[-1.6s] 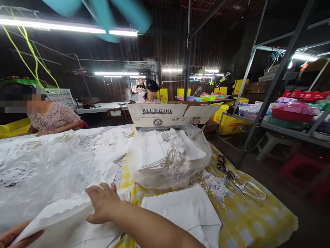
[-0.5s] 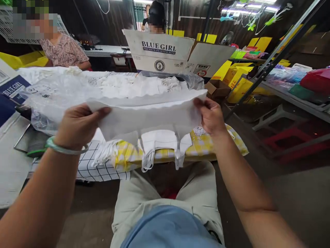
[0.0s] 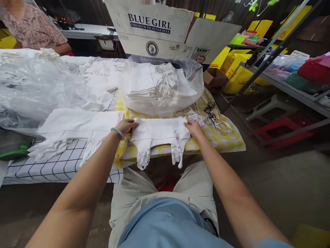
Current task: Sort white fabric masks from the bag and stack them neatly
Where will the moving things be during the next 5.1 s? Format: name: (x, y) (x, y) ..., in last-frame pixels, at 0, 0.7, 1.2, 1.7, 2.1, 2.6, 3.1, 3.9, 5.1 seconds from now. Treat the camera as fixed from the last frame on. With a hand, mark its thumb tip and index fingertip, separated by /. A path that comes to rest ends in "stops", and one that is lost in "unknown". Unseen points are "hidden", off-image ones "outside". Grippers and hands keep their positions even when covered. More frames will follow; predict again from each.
white fabric piece with straps: (80, 124) (80, 124) (80, 124) (80, 124) (80, 124) (80, 124) (80, 124) (71, 123) (114, 139)
right hand: (183, 121)/(184, 123) (183, 123)/(184, 122) (175, 126)/(177, 118) (185, 158)/(186, 157) (186, 161)/(186, 161) (188, 168)/(188, 168) (143, 133)/(143, 132) (111, 118)/(111, 117) (204, 98)/(205, 97)

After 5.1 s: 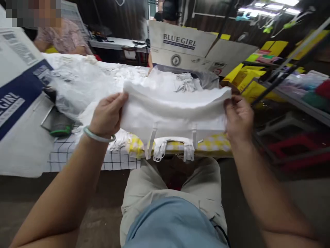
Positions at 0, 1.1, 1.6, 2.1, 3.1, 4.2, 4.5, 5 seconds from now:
white fabric piece with straps: (175, 114) (177, 129) stops
white fabric piece with straps: hidden (119, 114) (119, 114) (114, 114) (112, 114) (116, 114) (116, 114) (111, 112)
left hand: (129, 93)/(134, 97) (164, 123)/(163, 117) (160, 123)/(159, 115) (91, 110)/(88, 108) (95, 108)/(92, 105) (95, 108)/(92, 107) (97, 107)/(93, 104) (94, 107)/(91, 104)
right hand: (228, 99)/(228, 99) (191, 125)/(191, 119) (188, 127)/(189, 121) (135, 113)/(138, 111) (130, 108)/(132, 110) (138, 113)/(138, 114) (135, 113)/(137, 111) (134, 112)/(133, 110)

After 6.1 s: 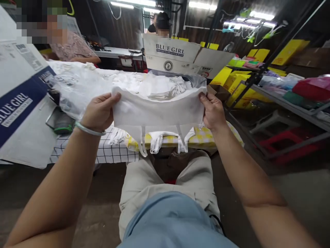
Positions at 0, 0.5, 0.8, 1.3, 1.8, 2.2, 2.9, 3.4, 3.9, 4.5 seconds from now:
white fabric piece with straps: (159, 114) (171, 125) (170, 125) (168, 125) (172, 126) stops
white fabric piece with straps: (108, 117) (108, 117) (108, 117) (108, 117) (108, 117) (118, 116) (115, 118) (113, 116) (105, 108) (118, 84)
left hand: (122, 95)/(124, 95) (154, 115)/(152, 116) (152, 117)/(151, 117) (150, 118)/(150, 117) (162, 123)/(159, 118) (103, 107)/(104, 105) (92, 110)/(90, 107) (93, 107)/(89, 105) (81, 96)/(78, 96) (71, 58)/(73, 59)
right hand: (201, 93)/(195, 93) (191, 116)/(190, 118) (191, 118)/(190, 120) (190, 119)/(189, 117) (182, 125)/(182, 120) (152, 114)/(151, 115) (133, 112)/(133, 111) (132, 111)/(131, 107) (129, 103)/(131, 105) (161, 71)/(161, 72)

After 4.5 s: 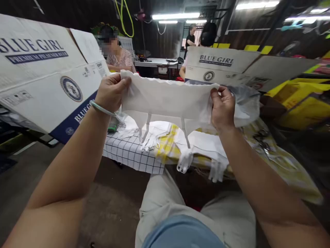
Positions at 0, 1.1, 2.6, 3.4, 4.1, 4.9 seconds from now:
white fabric piece with straps: (168, 102) (203, 144) (205, 145) (205, 145) (205, 145) hidden
white fabric piece with straps: (144, 129) (144, 129) (149, 122) (147, 120) (189, 118) (205, 144)
left hand: (133, 78)/(134, 78) (187, 129)/(184, 129) (132, 115)/(129, 112) (132, 108)/(130, 109) (155, 98)/(155, 96) (187, 130)/(184, 129)
right hand: (213, 88)/(210, 89) (232, 141)/(231, 141) (168, 121)/(169, 121) (163, 117)/(165, 120) (238, 106)/(236, 106) (230, 140)/(230, 140)

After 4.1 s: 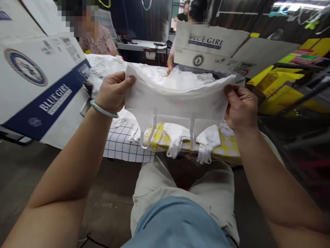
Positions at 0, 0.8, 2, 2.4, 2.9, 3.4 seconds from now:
white fabric piece with straps: (175, 100) (195, 130) (191, 126) stops
left hand: (138, 79)/(139, 77) (177, 118)/(174, 118) (148, 106)/(149, 103) (117, 105)/(116, 103) (121, 102)/(116, 97) (119, 96)/(118, 94)
right hand: (225, 88)/(224, 88) (217, 126)/(217, 126) (190, 120)/(189, 117) (157, 111)/(158, 112) (154, 110)/(155, 110) (157, 110)/(155, 105)

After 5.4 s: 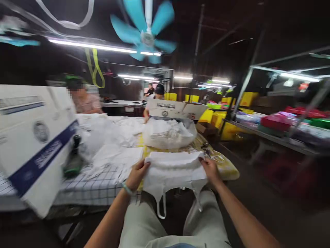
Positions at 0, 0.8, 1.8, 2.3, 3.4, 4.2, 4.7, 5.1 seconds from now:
white fabric piece with straps: (174, 174) (171, 161) (171, 160) (170, 161) (170, 161) (178, 162) stops
white fabric piece with straps: (118, 156) (118, 156) (118, 156) (118, 156) (118, 156) (125, 157) stops
left hand: (153, 161)/(154, 161) (161, 150)/(157, 151) (173, 155)/(174, 152) (183, 161)/(182, 157) (183, 161)/(183, 157) (111, 149)/(111, 147) (105, 149)/(104, 148) (107, 147)/(107, 148)

